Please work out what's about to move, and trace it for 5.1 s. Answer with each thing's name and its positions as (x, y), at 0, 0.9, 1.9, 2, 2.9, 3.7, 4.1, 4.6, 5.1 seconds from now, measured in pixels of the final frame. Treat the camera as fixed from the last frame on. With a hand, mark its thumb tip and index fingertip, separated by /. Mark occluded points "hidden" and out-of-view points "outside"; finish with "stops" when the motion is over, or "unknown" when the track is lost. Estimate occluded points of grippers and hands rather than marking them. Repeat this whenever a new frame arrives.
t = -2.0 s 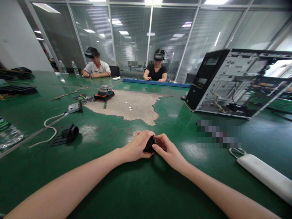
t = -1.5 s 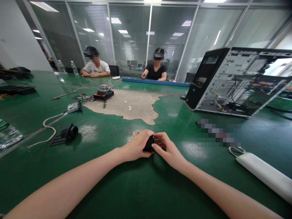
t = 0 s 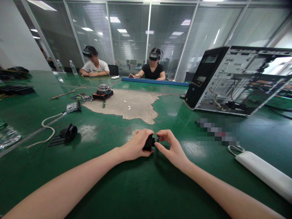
right hand: (157, 143)/(158, 137) (150, 148)/(153, 142) (152, 142)/(154, 138) (153, 142)/(153, 137) (152, 146)/(153, 140) (153, 143)/(154, 140) (152, 147)/(152, 140) (153, 145)/(152, 141) (153, 144)/(153, 138)

